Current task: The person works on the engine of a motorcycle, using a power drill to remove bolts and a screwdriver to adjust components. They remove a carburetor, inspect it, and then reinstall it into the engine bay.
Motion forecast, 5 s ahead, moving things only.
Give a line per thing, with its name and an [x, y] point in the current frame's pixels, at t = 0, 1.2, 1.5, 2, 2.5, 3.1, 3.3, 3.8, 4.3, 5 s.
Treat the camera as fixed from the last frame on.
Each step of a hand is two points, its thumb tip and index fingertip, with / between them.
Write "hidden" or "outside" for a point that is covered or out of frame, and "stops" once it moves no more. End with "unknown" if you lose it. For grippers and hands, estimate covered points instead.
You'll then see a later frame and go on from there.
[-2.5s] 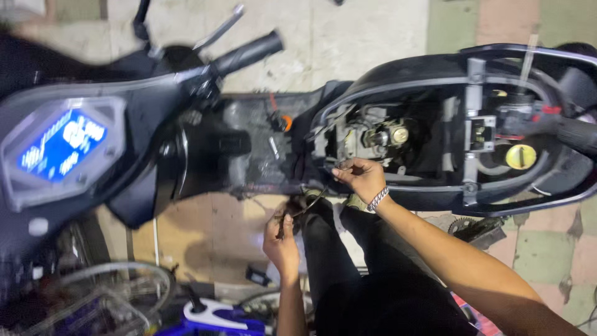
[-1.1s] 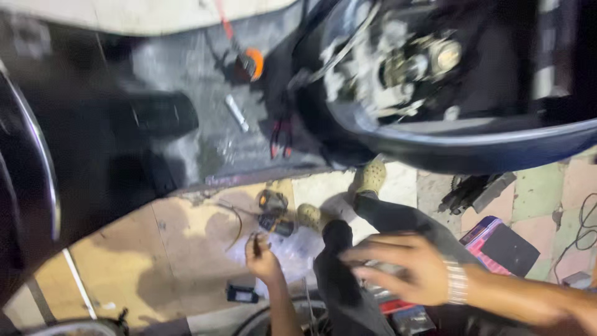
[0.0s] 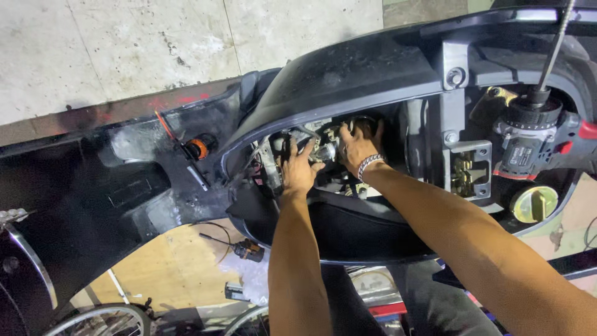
silver tubular socket wrench: [197, 177] [197, 177] [197, 177] [197, 177] [197, 177] [197, 177] [197, 177] [197, 177] [197, 177] [211, 255]
left hand: [323, 165]/[312, 136] [305, 166]/[302, 156] [250, 244]/[257, 233] [185, 250]/[198, 245] [332, 137]/[314, 118] [311, 129]/[302, 118] [293, 172]/[284, 157] [246, 282]/[246, 277] [209, 220]/[204, 217] [217, 271]/[216, 274]
right hand: [344, 156]/[343, 124] [320, 167]/[323, 137] [226, 290]/[225, 254] [206, 280]/[209, 263] [306, 231]/[317, 211] [279, 246]/[284, 223] [277, 247]/[277, 232] [236, 267]/[228, 262] [221, 324]/[212, 312] [242, 303]/[239, 292]

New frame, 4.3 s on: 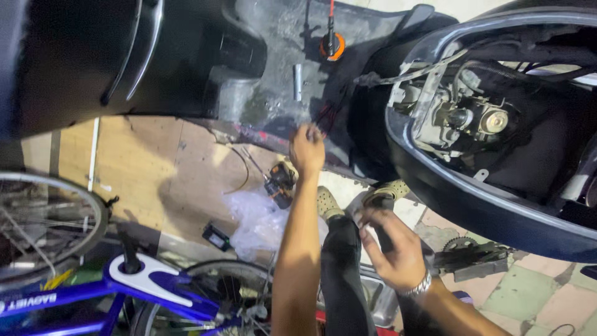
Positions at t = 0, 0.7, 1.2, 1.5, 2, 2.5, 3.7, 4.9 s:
silver tubular socket wrench: [298, 82] [296, 169] [379, 238] [412, 221] [405, 204] [373, 138] [524, 163] [579, 148]
left hand: [317, 133]/[312, 127] [307, 186]/[303, 189] [381, 266]/[378, 250] [384, 224]/[386, 222] [361, 88]/[370, 69] [369, 149]/[360, 146] [566, 161]/[553, 163] [580, 137]/[572, 120]
right hand: [365, 231]/[366, 213] [358, 226]/[356, 214] [392, 252]/[388, 241] [422, 243]/[418, 232] [393, 196]/[402, 213] [386, 122]/[385, 123] [540, 175]/[543, 161] outside/[595, 133]

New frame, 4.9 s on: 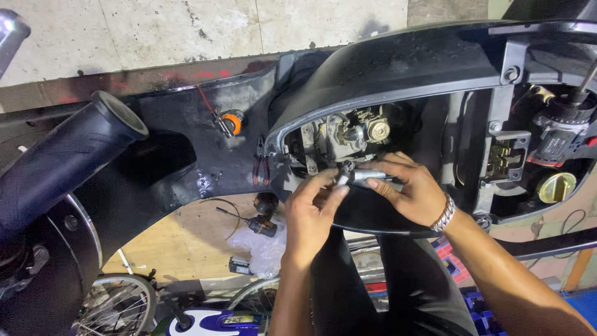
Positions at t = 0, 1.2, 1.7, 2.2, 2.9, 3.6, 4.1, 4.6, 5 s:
silver tubular socket wrench: [368, 175] [335, 160] hidden hidden [259, 175] [225, 154] stops
left hand: [341, 188]/[335, 174] [349, 182]/[323, 147] [328, 109]/[303, 113] [325, 98]/[306, 99] [257, 181]/[251, 166] [236, 160]/[218, 158] [221, 187]/[218, 186] [217, 181]/[213, 182] [214, 185]/[210, 187]
right hand: [370, 187]/[363, 169] [336, 148]/[324, 135] [373, 131]/[375, 119] [367, 130]/[371, 125] [375, 137]/[371, 123] [380, 130]/[378, 121] [336, 160]/[336, 144] [274, 220]/[272, 198] [278, 220]/[275, 198]

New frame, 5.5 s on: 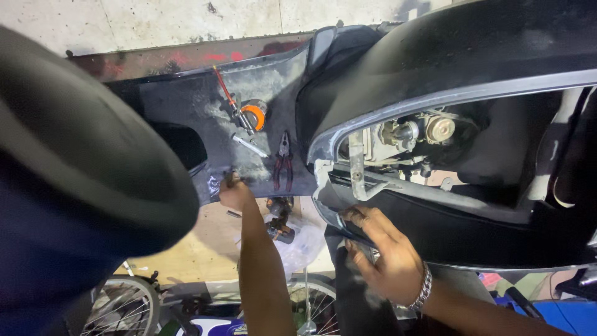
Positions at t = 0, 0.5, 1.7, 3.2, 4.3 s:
left hand: [234, 175]/[230, 178] [353, 214]/[351, 204] [412, 120]/[409, 115] [425, 112]/[417, 103] [415, 130]/[406, 121]
right hand: [351, 246]/[345, 212] [400, 218]/[384, 213] [418, 165]/[418, 166] [415, 169]/[412, 168] [395, 155]/[395, 151]

